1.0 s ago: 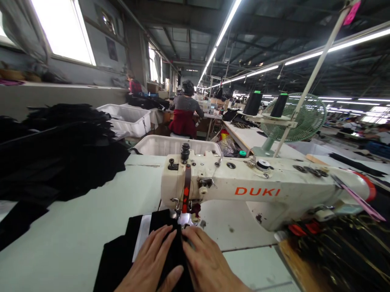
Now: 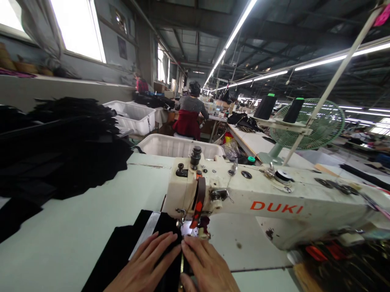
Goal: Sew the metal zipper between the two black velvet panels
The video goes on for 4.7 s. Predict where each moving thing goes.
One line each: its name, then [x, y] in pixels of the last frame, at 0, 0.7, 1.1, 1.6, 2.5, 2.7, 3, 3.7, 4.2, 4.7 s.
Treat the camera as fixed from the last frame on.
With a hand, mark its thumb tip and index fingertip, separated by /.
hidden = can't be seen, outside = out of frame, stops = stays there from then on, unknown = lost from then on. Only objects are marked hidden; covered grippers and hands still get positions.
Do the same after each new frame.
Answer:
black velvet panel with leather trim and white label: [138, 255] [139, 248] [139, 247] [138, 245] [137, 246] [138, 244] [138, 249] [135, 279] [123, 280] [122, 286]
gold metal zipper on black tape: [182, 268] [181, 263] [181, 265] [182, 261] [182, 263] [182, 261] [182, 274] outside [216, 283] outside
left hand: [160, 285]/[183, 247] [160, 278]/[186, 241] [157, 278]/[185, 245] [159, 267]/[183, 246] [156, 274]/[186, 240] [154, 274]/[185, 241] [159, 275]/[181, 242] outside outside/[155, 278] outside
right hand: [177, 274]/[181, 245] [180, 264]/[181, 234] [180, 262]/[182, 232] [176, 262]/[180, 232] [179, 258]/[180, 236] [180, 256]/[180, 236] [194, 256]/[180, 236] outside [234, 272]/[214, 279] outside

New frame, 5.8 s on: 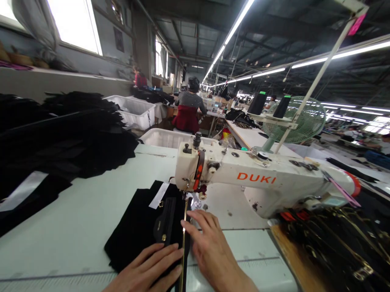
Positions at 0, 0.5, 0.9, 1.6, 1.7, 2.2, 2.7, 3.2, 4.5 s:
black velvet panel with leather trim and white label: [149, 229] hidden hidden [155, 208] [156, 209] [154, 208] [156, 196] [159, 191] [160, 182]
gold metal zipper on black tape: [184, 243] [185, 221] [186, 222] [185, 230] [186, 232] [184, 229] [185, 216] [185, 209] [184, 202]
right hand: [205, 241]/[185, 225] [188, 217]/[180, 210] [196, 213]/[191, 202] [194, 208]/[191, 207] [193, 202]/[190, 201] [196, 218]/[187, 208] [194, 218]/[182, 204] [189, 227]/[178, 218] [195, 222]/[182, 205]

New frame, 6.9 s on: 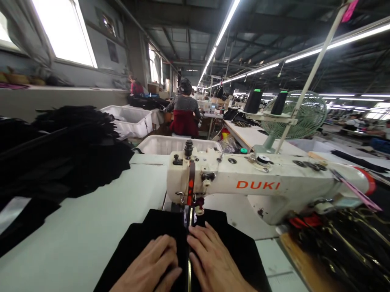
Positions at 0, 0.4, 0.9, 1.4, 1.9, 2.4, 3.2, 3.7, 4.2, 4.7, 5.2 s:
black velvet panel with leather trim and white label: [229, 251] [225, 248] [222, 241] [221, 238] [221, 237] [217, 228] [219, 248] [227, 259] [227, 265] stops
gold metal zipper on black tape: [190, 255] [186, 251] [185, 244] [185, 242] [185, 240] [183, 232] [185, 252] [186, 246] [186, 254] stops
plain black velvet panel: [146, 250] [145, 248] [147, 241] [147, 241] [147, 239] [145, 229] [144, 256] [133, 268] [128, 279] [131, 275] [130, 278]
left hand: [176, 268]/[182, 259] [169, 266]/[185, 240] [174, 261]/[189, 236] [175, 259]/[185, 235] [173, 253]/[186, 234] [173, 244]/[185, 216] [177, 257]/[184, 225] outside/[171, 268] outside/[186, 291] outside outside
right hand: [192, 253]/[184, 239] [186, 252]/[180, 242] [187, 253]/[182, 244] [183, 252]/[182, 242] [189, 245]/[182, 234] [186, 229]/[183, 216] [189, 241]/[184, 224] [191, 289]/[186, 276] outside/[182, 285] outside/[183, 291] outside

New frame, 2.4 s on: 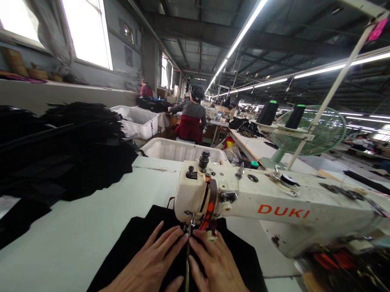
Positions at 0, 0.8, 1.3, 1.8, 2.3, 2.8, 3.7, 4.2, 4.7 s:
black velvet panel with leather trim and white label: [230, 260] [232, 287] outside outside outside outside outside [233, 279] [228, 256]
gold metal zipper on black tape: [188, 260] [189, 287] [193, 282] outside [190, 290] outside outside [188, 271] [188, 243]
plain black velvet panel: [143, 250] [139, 289] outside outside outside outside outside [131, 277] [138, 249]
left hand: [175, 273]/[192, 238] outside/[190, 249] outside outside outside outside outside unknown
right hand: [192, 256]/[189, 238] [195, 272]/[188, 247] outside outside outside outside outside outside [190, 276]/[184, 280]

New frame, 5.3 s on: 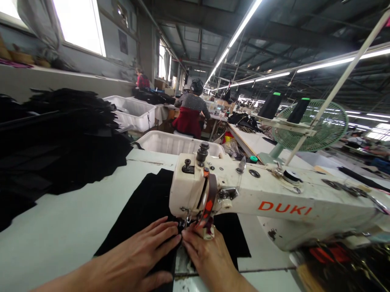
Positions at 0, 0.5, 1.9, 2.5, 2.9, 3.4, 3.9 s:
black velvet panel with leather trim and white label: [222, 235] [226, 235] [228, 228] [224, 233] [225, 231] stops
plain black velvet panel: [143, 219] [143, 218] [144, 221] [141, 219] [143, 215] [146, 207] [146, 207]
left hand: [167, 276]/[188, 240] [172, 242]/[183, 235] [160, 261]/[183, 246] [171, 253]/[181, 240] [160, 249]/[184, 243] [161, 243]/[183, 238] [163, 242]/[185, 231]
right hand: [186, 238]/[180, 240] [188, 238]/[186, 232] [198, 233]/[193, 222] [185, 238]/[183, 239] [187, 236]/[181, 232] [188, 238]/[182, 234] [189, 236]/[182, 236]

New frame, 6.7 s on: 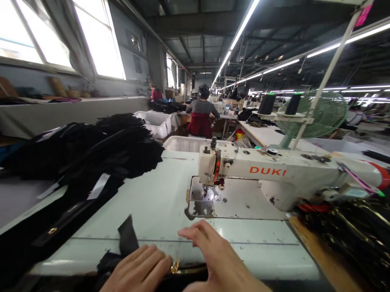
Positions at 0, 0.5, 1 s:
gold metal zipper on black tape: hidden [183, 270] [188, 290]
right hand: outside/[175, 240] [188, 267]/[195, 272] [194, 278]/[185, 277]

